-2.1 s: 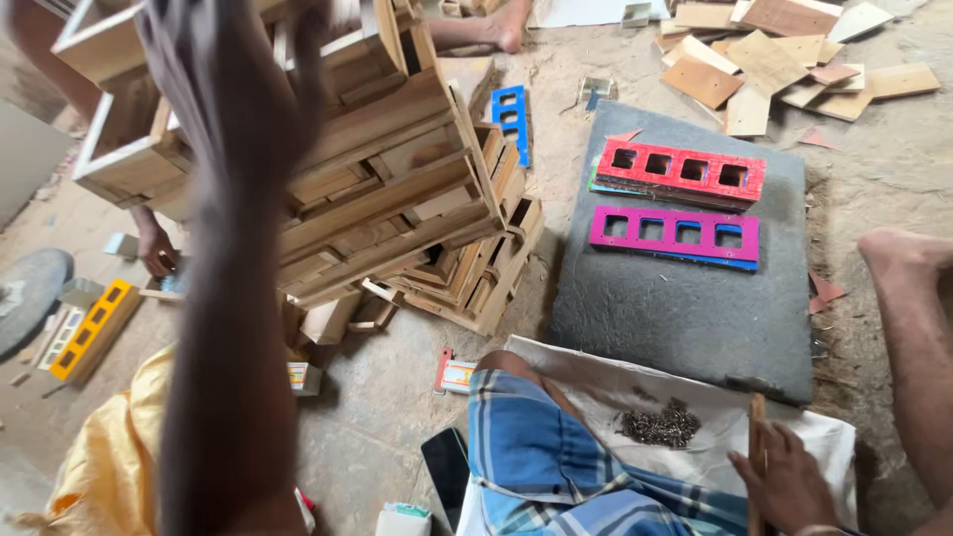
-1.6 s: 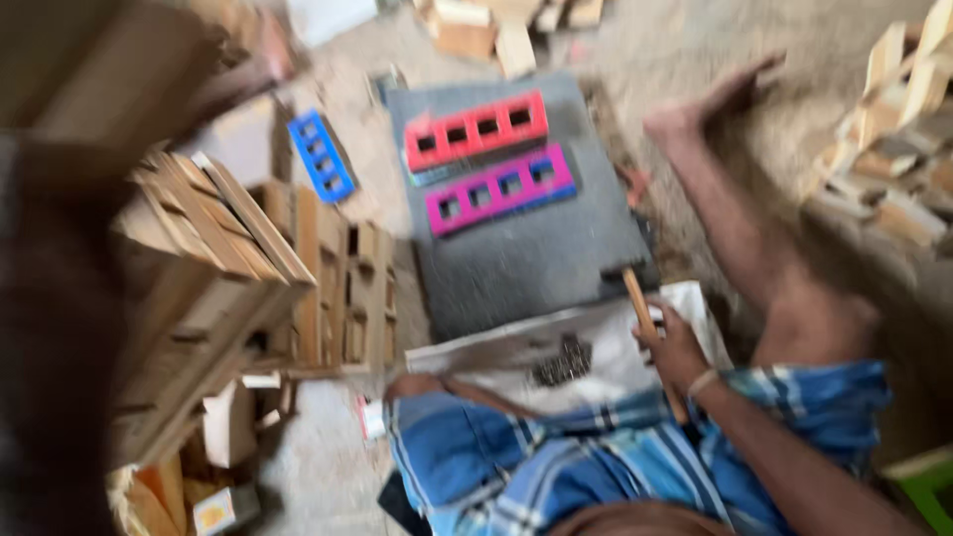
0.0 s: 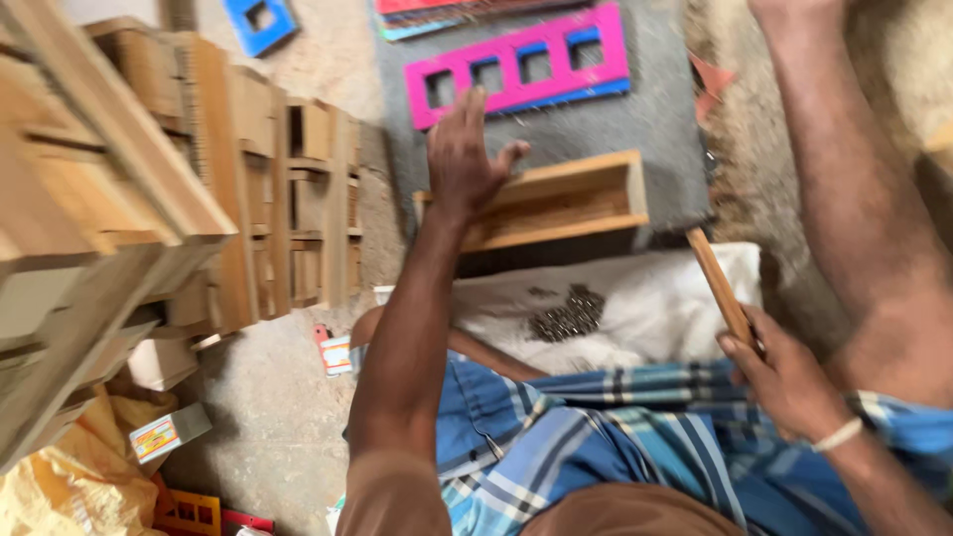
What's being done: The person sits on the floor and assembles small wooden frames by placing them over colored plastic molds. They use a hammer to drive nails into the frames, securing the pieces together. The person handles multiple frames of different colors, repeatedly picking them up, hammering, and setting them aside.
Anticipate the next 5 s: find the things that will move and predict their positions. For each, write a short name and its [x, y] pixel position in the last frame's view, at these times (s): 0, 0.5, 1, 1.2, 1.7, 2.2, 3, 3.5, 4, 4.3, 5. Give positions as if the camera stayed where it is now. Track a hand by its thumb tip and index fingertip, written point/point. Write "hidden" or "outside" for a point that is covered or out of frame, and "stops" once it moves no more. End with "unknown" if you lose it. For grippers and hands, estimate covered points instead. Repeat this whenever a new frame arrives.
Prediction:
hammer with wooden handle: [722, 290] hidden hidden hidden hidden [712, 272] stops
pink plate with four square holes: [515, 67] [509, 59] [537, 174] [535, 174] [501, 180] [492, 186] [485, 189] [484, 187] [470, 180] stops
long open wooden box frame: [536, 205] [536, 205] [536, 205] [536, 205] [536, 205] [536, 205] [536, 205] [536, 205] [536, 205] [536, 205] [473, 197]
left hand: [537, 155]/[484, 84] [478, 134]/[437, 44] [479, 238]/[433, 184] [471, 232]/[436, 201] [433, 220]/[408, 202] [427, 227]/[408, 216] [575, 312]/[586, 295] [575, 313]/[580, 308] [562, 287]/[560, 285] [535, 237]/[533, 219] [551, 199]/[541, 167]

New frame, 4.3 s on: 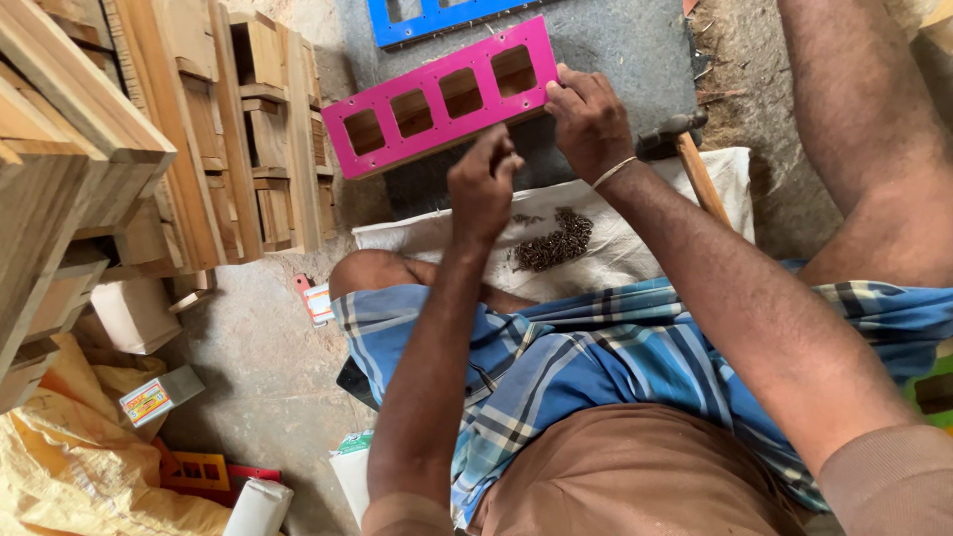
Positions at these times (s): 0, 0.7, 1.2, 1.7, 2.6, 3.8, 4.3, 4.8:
hammer with wooden handle: [698, 173] [698, 173] [652, 151] [606, 137] [608, 135] hidden hidden hidden
pink plate with four square holes: [441, 97] [440, 102] [442, 100] [440, 103] [444, 95] [504, 57] [501, 64] [501, 64]
long open wooden box frame: [445, 112] [446, 109] [446, 109] [442, 114] [446, 109] [514, 83] stops
left hand: [515, 156]/[511, 135] [529, 113]/[516, 76] [537, 112]/[520, 75] [538, 113]/[521, 73] [502, 123]/[494, 43] [453, 134]/[407, 43] [578, 232]/[582, 221] [574, 210]/[574, 190]
right hand: [541, 94]/[541, 73] [585, 157]/[601, 87] [650, 196]/[638, 213] [632, 197]/[651, 185] [640, 190]/[655, 163] unknown

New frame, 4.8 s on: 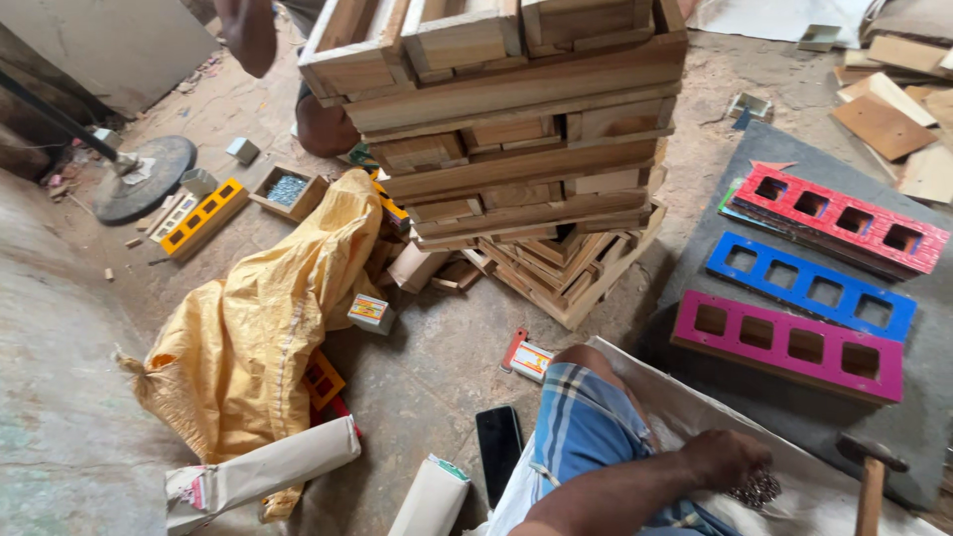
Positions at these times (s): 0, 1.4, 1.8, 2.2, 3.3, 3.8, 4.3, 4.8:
hammer with wooden handle: hidden [756, 406] outside [842, 399] [872, 525] [875, 519] [877, 514] [838, 393]
pink plate with four square holes: [788, 345] [781, 354] [781, 355] [783, 359] [736, 335] [734, 338] [763, 353] [741, 349]
long open wooden box frame: [783, 363] [779, 365] [779, 365] [782, 369] [765, 337] [731, 355] [759, 334] [741, 335]
left hand: [777, 479]/[785, 465] [700, 362]/[695, 328] [680, 341]/[661, 304] [676, 341]/[653, 310] [766, 310]/[723, 294] [733, 382]/[768, 311] [752, 349]/[782, 313] [734, 352]/[743, 308]

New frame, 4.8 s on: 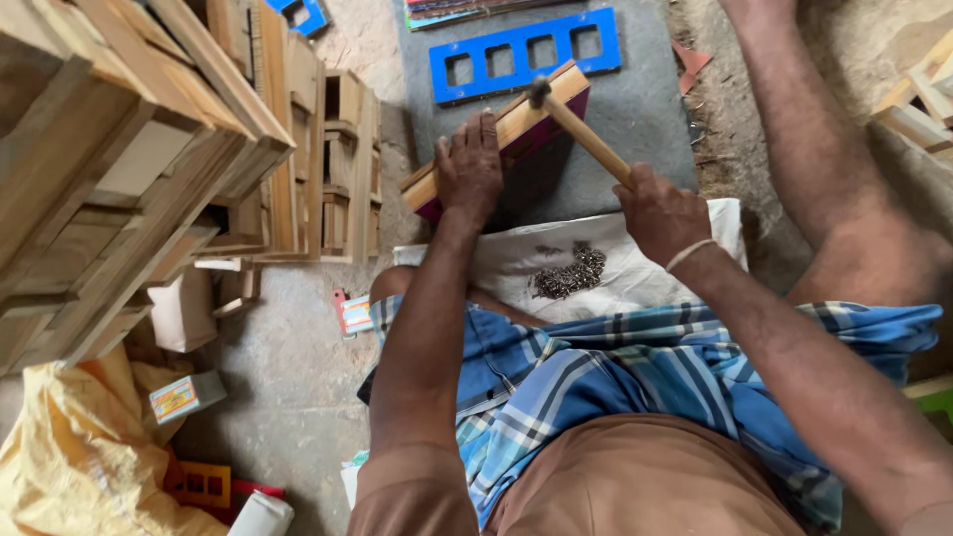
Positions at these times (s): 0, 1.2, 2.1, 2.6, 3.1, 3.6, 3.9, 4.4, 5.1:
hammer with wooden handle: [588, 140] [663, 207] [662, 208] [662, 208] [619, 181] [644, 184] [621, 189] [807, 168] [622, 153]
pink plate with four square holes: [506, 152] [482, 148] stops
long open wooden box frame: [497, 140] [485, 160] stops
left hand: [507, 156]/[485, 110] [589, 257]/[595, 239] [526, 170]/[526, 156] [557, 163]/[547, 132] [559, 163]/[541, 128] [561, 161]/[542, 114] [559, 164]/[538, 123] [549, 175]/[527, 121] [525, 174]/[523, 112]
right hand: [617, 190]/[638, 182] [660, 240]/[656, 256] [656, 247]/[664, 265] [662, 249]/[666, 270] [647, 233]/[664, 228] [652, 248]/[653, 243] [643, 246]/[655, 237] [703, 224]/[705, 209] [649, 214]/[668, 207]

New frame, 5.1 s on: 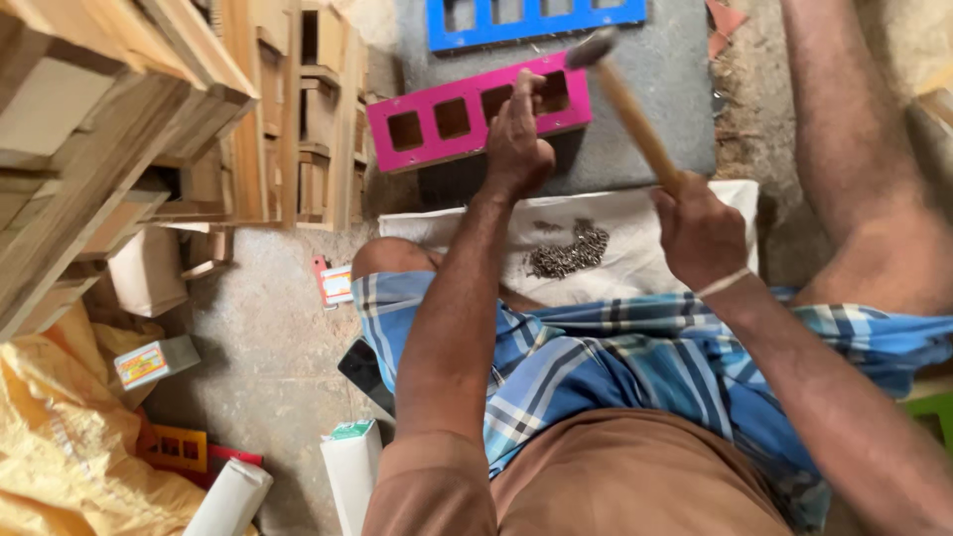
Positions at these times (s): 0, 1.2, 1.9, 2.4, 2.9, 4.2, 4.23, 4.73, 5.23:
hammer with wooden handle: [636, 124] [642, 185] [588, 157] [611, 176] [632, 193] [610, 217] [607, 214] [550, 177] [718, 210]
pink plate with four square holes: [478, 112] [566, 98] [583, 126] [544, 92] [533, 83] stops
long open wooden box frame: [481, 124] [561, 75] [567, 95] [549, 113] [539, 103] stops
left hand: [525, 139]/[528, 68] [493, 132]/[473, 93] [502, 159]/[469, 105] [516, 175]/[484, 90] [589, 226]/[594, 200] [472, 154]/[454, 121] [474, 154]/[456, 122] [481, 152]/[467, 127] [449, 142]/[399, 120]
right hand: [659, 195]/[680, 188] [649, 227]/[656, 216] [622, 221]/[629, 207] unknown

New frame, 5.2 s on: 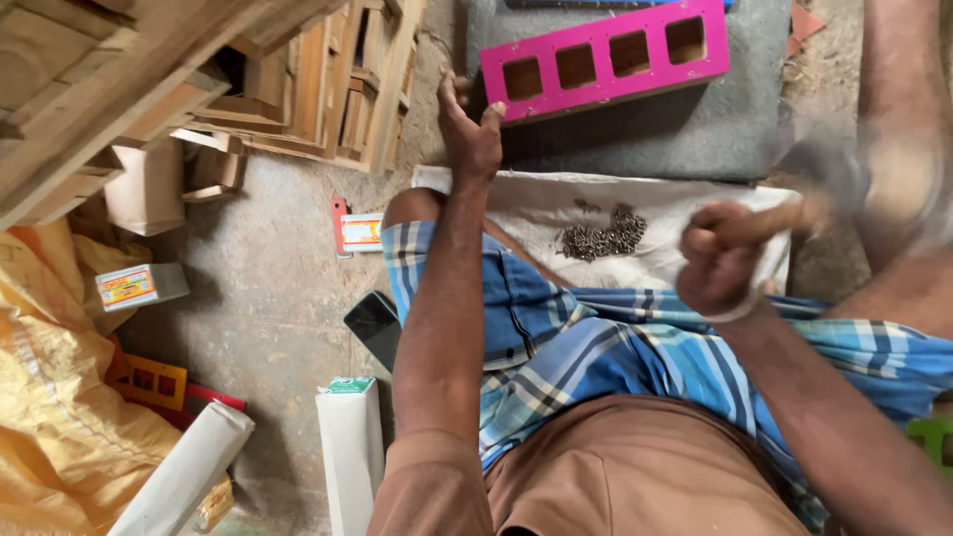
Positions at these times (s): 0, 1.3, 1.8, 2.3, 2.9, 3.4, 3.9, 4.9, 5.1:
hammer with wooden handle: [782, 216] [709, 202] [716, 225] [723, 249] [723, 249] [723, 249] [721, 229] [734, 246] [734, 255]
pink plate with four square holes: [603, 61] [611, 51] [804, 260] outside outside hidden hidden hidden hidden
long open wooden box frame: [605, 74] [611, 74] [748, 164] outside outside hidden hidden hidden hidden
long open wooden box frame: hidden hidden hidden hidden hidden hidden outside [551, 105] [551, 109]
left hand: [501, 101]/[454, 67] [540, 122]/[522, 12] [677, 311]/[706, 285] [532, 215]/[502, 157] [533, 229]/[516, 171] outside unknown
right hand: [676, 218]/[683, 210] [691, 178]/[701, 169] [787, 212]/[747, 189] outside outside unknown

